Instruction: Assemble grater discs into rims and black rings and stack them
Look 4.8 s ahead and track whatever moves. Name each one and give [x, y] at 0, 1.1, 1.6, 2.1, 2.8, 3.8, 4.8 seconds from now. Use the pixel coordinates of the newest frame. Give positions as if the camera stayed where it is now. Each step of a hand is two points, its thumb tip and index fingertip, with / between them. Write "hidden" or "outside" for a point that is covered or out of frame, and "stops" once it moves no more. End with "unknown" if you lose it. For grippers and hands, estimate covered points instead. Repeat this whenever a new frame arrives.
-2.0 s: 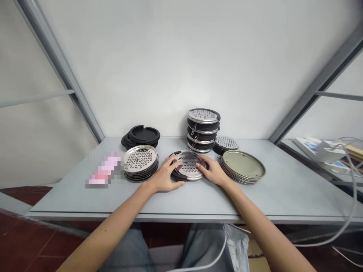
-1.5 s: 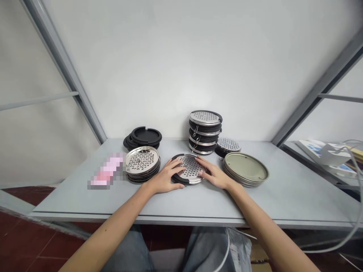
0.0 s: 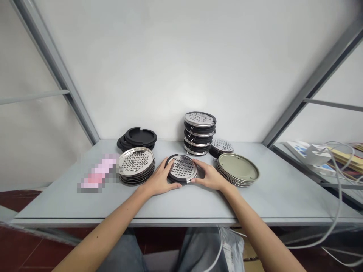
grater disc assembly with black ring: [182, 168] [187, 161] [184, 159] [183, 161] stops
left hand: [181, 186]/[174, 159] [178, 172]/[177, 158] [170, 165]/[173, 158] [173, 167]/[173, 156] stops
right hand: [192, 181]/[191, 159] [199, 164]/[200, 155] [202, 161]/[198, 152] [198, 164]/[196, 156] [196, 166]/[194, 158] stops

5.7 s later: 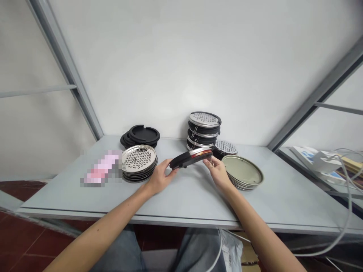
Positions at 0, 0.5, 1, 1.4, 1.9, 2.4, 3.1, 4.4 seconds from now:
grater disc assembly with black ring: [191, 157] [188, 160] [186, 160] [184, 162] [186, 162] [211, 124] [195, 113] [204, 114]
right hand: [203, 160]/[199, 154] [202, 171]/[199, 159] [194, 175]/[193, 161] [195, 173]/[188, 164] [199, 170]/[192, 163] [226, 140]/[224, 129] [212, 123]/[204, 114] [216, 123]/[210, 115]

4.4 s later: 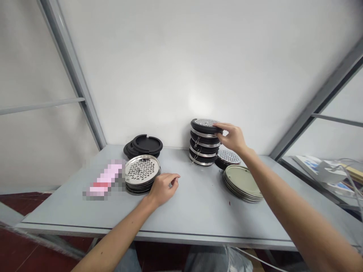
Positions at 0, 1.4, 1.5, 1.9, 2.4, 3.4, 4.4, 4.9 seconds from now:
left hand: [176, 179]/[181, 178] [177, 180]/[181, 179] [177, 181]/[181, 179] [178, 182]/[182, 181] [176, 180]/[181, 179] [182, 188]/[186, 184] [184, 192]/[187, 185] [183, 188]/[186, 185]
right hand: [218, 133]/[212, 126] [215, 132]/[212, 126] [215, 132]/[212, 125] [219, 134]/[217, 125] [199, 170]/[192, 166] [191, 182]/[187, 176] stops

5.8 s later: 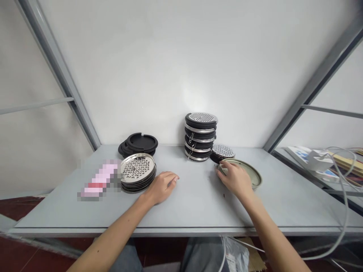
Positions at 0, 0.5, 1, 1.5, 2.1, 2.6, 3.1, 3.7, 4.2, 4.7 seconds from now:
olive-green metal rim plate: [240, 173] [241, 172] [225, 160] [182, 172] [180, 172] [181, 171] [182, 170] [183, 174] stops
flat perforated grater disc: [223, 150] [223, 150] [223, 150] [223, 150] [218, 151] [222, 150] [230, 145] [190, 158] [182, 167] [182, 172]
left hand: [176, 179]/[180, 181] [176, 178]/[179, 183] [176, 178]/[179, 180] [174, 176]/[179, 168] [177, 184]/[179, 181] [177, 183]/[179, 182] [177, 183]/[179, 181] [176, 181]/[176, 184] [171, 180]/[173, 174] [173, 179]/[177, 175]
right hand: [218, 169]/[219, 164] [228, 169]/[225, 162] [236, 155]/[231, 148] [185, 185]/[180, 183] [219, 154]/[220, 150] [219, 155]/[219, 152] [232, 144]/[230, 145] [202, 162]/[197, 160] [197, 169]/[191, 167] [193, 180]/[189, 174]

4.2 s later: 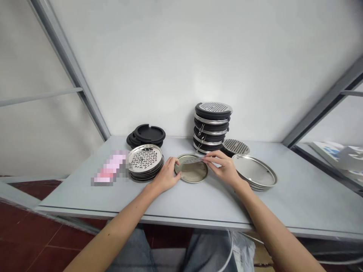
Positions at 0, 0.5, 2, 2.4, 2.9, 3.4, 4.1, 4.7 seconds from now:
flat perforated grater disc: [191, 159] [191, 164] [191, 165] [191, 166] [190, 169] [191, 169] [191, 167] [191, 171]
left hand: [179, 172]/[181, 166] [181, 171]/[185, 168] [183, 173]/[185, 168] [185, 176]/[186, 166] [187, 179]/[185, 166] [189, 181]/[186, 163] [189, 181]/[185, 158] [181, 168]/[185, 159]
right hand: [207, 161]/[201, 160] [202, 173]/[198, 167] [200, 171]/[197, 163] [199, 172]/[198, 163] [199, 171]/[197, 164] [201, 170]/[197, 163] [202, 164]/[200, 159] [200, 166]/[196, 158]

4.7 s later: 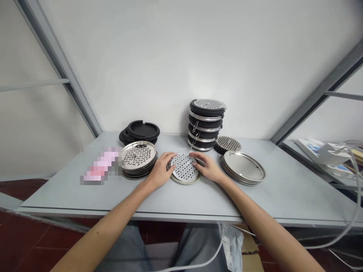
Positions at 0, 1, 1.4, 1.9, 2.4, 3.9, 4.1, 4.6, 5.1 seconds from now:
left hand: [174, 165]/[179, 156] [178, 168]/[176, 168] [178, 170]/[177, 169] [181, 173]/[178, 168] [184, 183]/[179, 168] [181, 177]/[180, 165] stops

